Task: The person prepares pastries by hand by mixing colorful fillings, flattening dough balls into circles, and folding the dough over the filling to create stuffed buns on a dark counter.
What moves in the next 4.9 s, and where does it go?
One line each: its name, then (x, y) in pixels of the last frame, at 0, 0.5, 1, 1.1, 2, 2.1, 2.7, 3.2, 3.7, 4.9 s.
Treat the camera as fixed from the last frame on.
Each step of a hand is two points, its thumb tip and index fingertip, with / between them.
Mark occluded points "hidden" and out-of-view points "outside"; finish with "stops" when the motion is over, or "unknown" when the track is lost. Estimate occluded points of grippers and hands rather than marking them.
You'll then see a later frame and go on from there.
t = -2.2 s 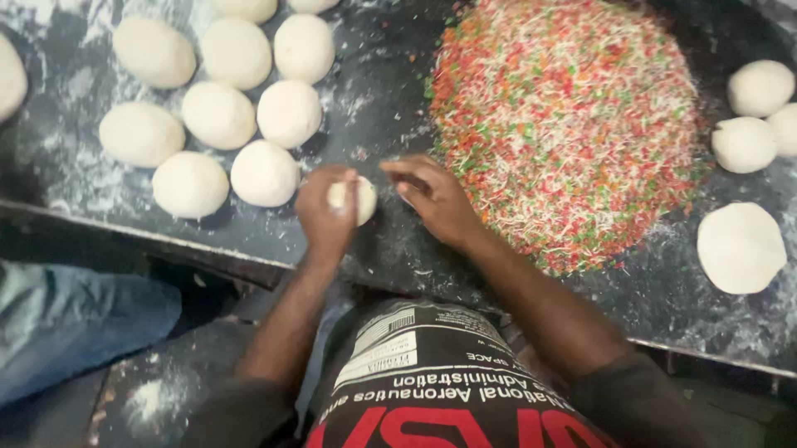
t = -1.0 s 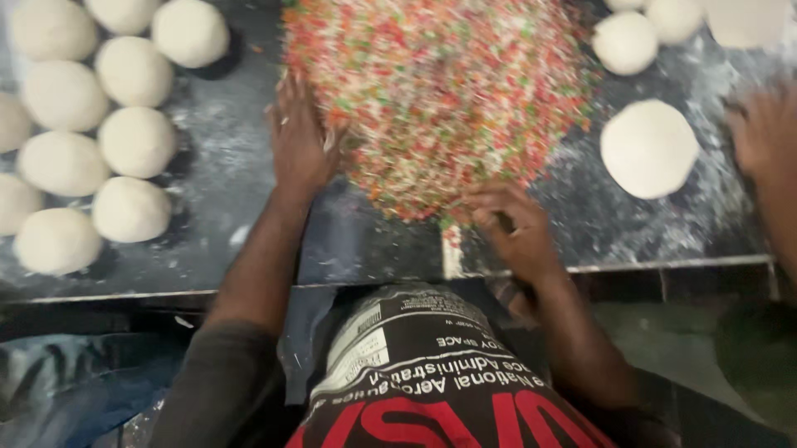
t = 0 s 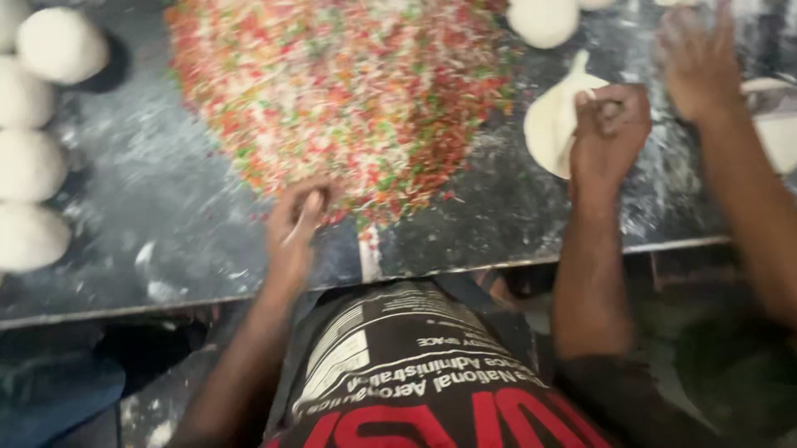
white dough wrapper: (563, 124) (218, 213) (290, 224) (306, 219) (352, 181) (371, 175) (482, 178) (428, 189) (413, 208) (176, 293)
left hand: (317, 196)/(331, 180) (123, 229)/(204, 168) (229, 202)/(271, 178) (249, 196)/(290, 176) (304, 136)/(342, 123) (337, 130)/(366, 128) (450, 190)/(438, 144) (359, 170)/(383, 149) (347, 194)/(387, 173) (232, 260)/(209, 254)
right hand: (577, 105)/(593, 105) (350, 216)/(365, 130) (367, 167)/(347, 116) (372, 142)/(350, 99) (366, 184)/(367, 149) (370, 160)/(370, 147) (431, 185)/(448, 144) (398, 199)/(396, 173) (417, 193)/(398, 163) (220, 276)/(217, 246)

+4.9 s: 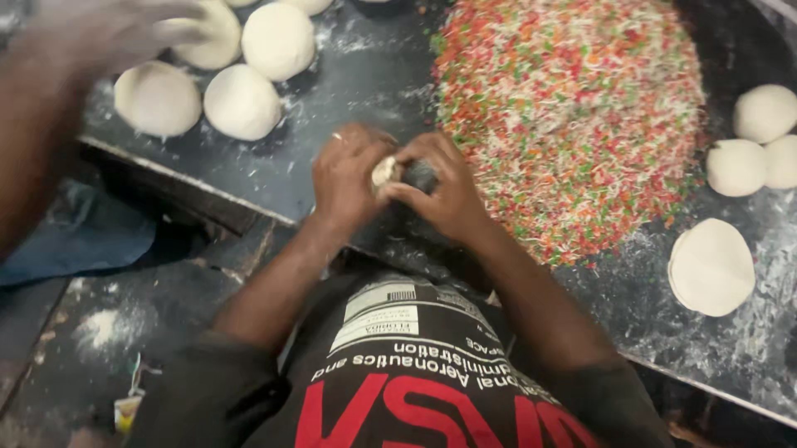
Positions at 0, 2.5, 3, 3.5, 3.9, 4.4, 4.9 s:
white dough wrapper: hidden hidden hidden (718, 216) (684, 227) (720, 226) (448, 138)

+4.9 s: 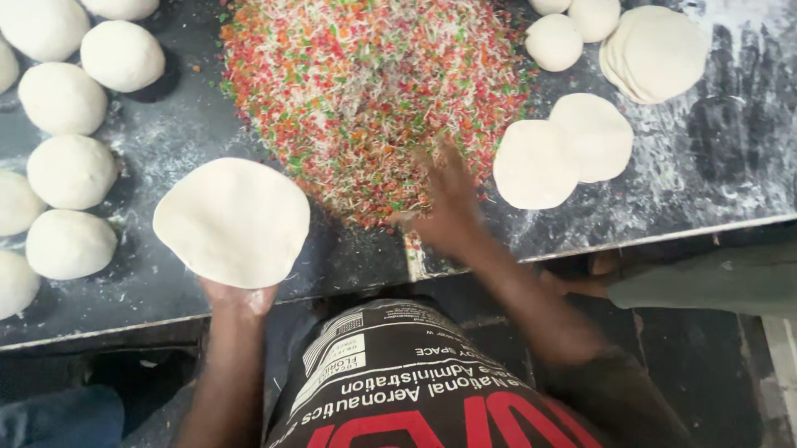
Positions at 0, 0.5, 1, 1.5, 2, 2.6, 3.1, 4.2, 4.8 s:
white dough wrapper: (233, 221) (287, 226) (338, 179) (380, 180) (364, 170) (389, 192) (358, 176) (322, 242) (224, 271)
left hand: (194, 232)/(232, 192) (224, 223)/(270, 192) (290, 145)/(339, 128) (346, 154)/(376, 148) (342, 155)/(354, 141) (387, 174)/(407, 186) (415, 177)/(430, 189) (284, 221)/(310, 205) (220, 253)/(206, 247)
right hand: (393, 207)/(409, 143) (364, 169)/(336, 127) (351, 176)/(344, 135) (380, 155)/(386, 137) (381, 176)/(383, 151) (396, 185)/(389, 168) (344, 193)/(349, 151) (314, 246)/(295, 220) (223, 262)/(227, 246)

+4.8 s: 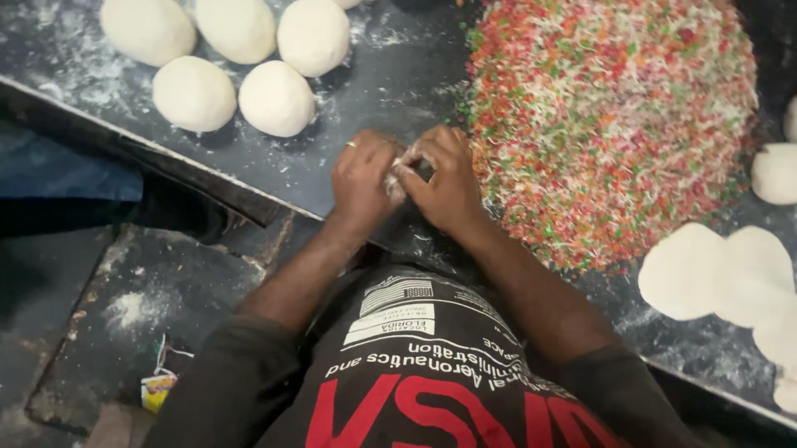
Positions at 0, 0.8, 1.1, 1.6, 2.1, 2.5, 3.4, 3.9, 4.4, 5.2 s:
white dough wrapper: (396, 182) (375, 175) (417, 62) hidden hidden hidden hidden hidden hidden hidden
white dough wrapper: (685, 271) (685, 271) (685, 271) (685, 271) (685, 271) (681, 249) (455, 200) (552, 213) (616, 177) (626, 202)
left hand: (401, 165)/(400, 154) (372, 142)/(373, 127) (402, 199)/(371, 130) (400, 194)/(387, 175) (475, 205)/(468, 134) (596, 211)/(614, 178) (412, 180)/(462, 169) (518, 163)/(557, 171) (565, 117)/(621, 124) (594, 161)/(601, 164)
right hand: (399, 173)/(410, 162) (429, 175)/(421, 154) (424, 86)/(429, 46) (370, 125)/(374, 106) (755, 291)/(756, 287) (687, 264)/(737, 261) (590, 153)/(657, 99) (611, 155)/(657, 108) (669, 184)/(689, 147) (646, 212)/(640, 179)

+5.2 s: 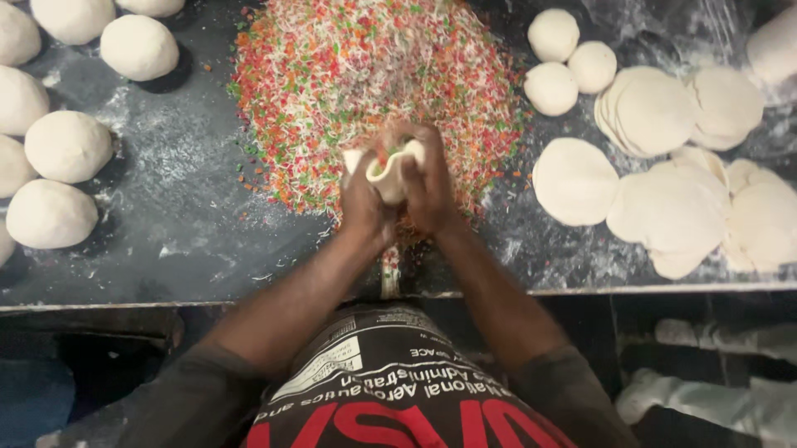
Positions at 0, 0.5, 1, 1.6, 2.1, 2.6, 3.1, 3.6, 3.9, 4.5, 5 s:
white dough wrapper: (387, 171) (410, 183) (416, 194) (403, 212) (281, 253) (217, 247) (185, 245) (29, 56) hidden hidden hidden
left hand: (372, 147)/(388, 147) (376, 145)/(413, 160) (406, 159)/(433, 174) (418, 172)/(439, 174) (305, 208)/(310, 201) (234, 227)/(224, 221) (171, 215)/(198, 200) (245, 236)/(217, 220) (251, 226)/(227, 208) (417, 184)/(415, 139) (419, 197)/(438, 167)
right hand: (401, 172)/(399, 147) (413, 176)/(418, 156) (424, 181)/(420, 162) (415, 206)/(414, 173) (297, 235)/(287, 205) (261, 256)/(232, 240) (275, 225)/(269, 207) (70, 113)/(63, 34) (265, 203)/(264, 192) (596, 213)/(599, 209) (615, 180)/(649, 163)

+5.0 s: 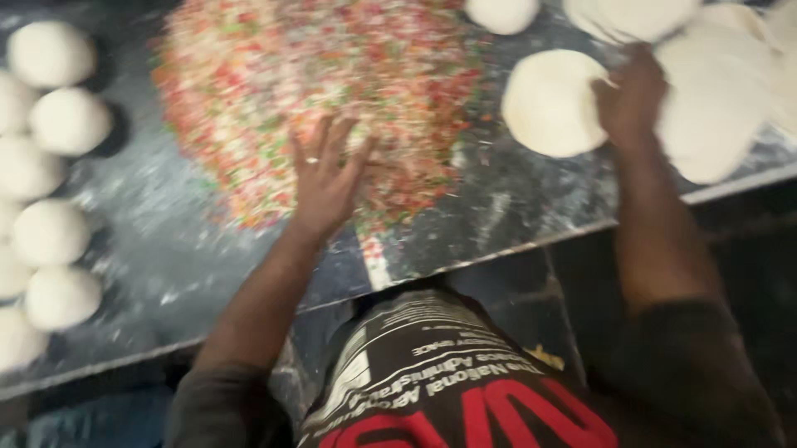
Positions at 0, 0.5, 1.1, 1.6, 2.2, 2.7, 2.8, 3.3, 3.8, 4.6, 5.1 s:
white dough wrapper: (557, 102) (370, 163) (272, 238) (325, 174) (360, 178) (334, 169) (348, 170) (379, 164) (402, 180) (422, 189) (323, 250)
left hand: (365, 172)/(371, 137) (288, 191)/(343, 157) (178, 261)/(243, 203) (262, 174)/(316, 136) (322, 155)/(360, 143) (312, 150)/(334, 145) (313, 142)/(341, 142) (355, 164)/(362, 144) (377, 162)/(393, 153) (392, 171)/(417, 164) (312, 221)/(331, 195)
right hand: (591, 83)/(625, 51) (405, 156)/(405, 138) (376, 146)/(341, 92) (326, 181)/(312, 131) (355, 166)/(363, 147) (345, 192)/(341, 154) (359, 177)/(358, 151) (374, 169)/(370, 148) (391, 168)/(373, 156) (395, 198)/(372, 176) (301, 257)/(288, 230)

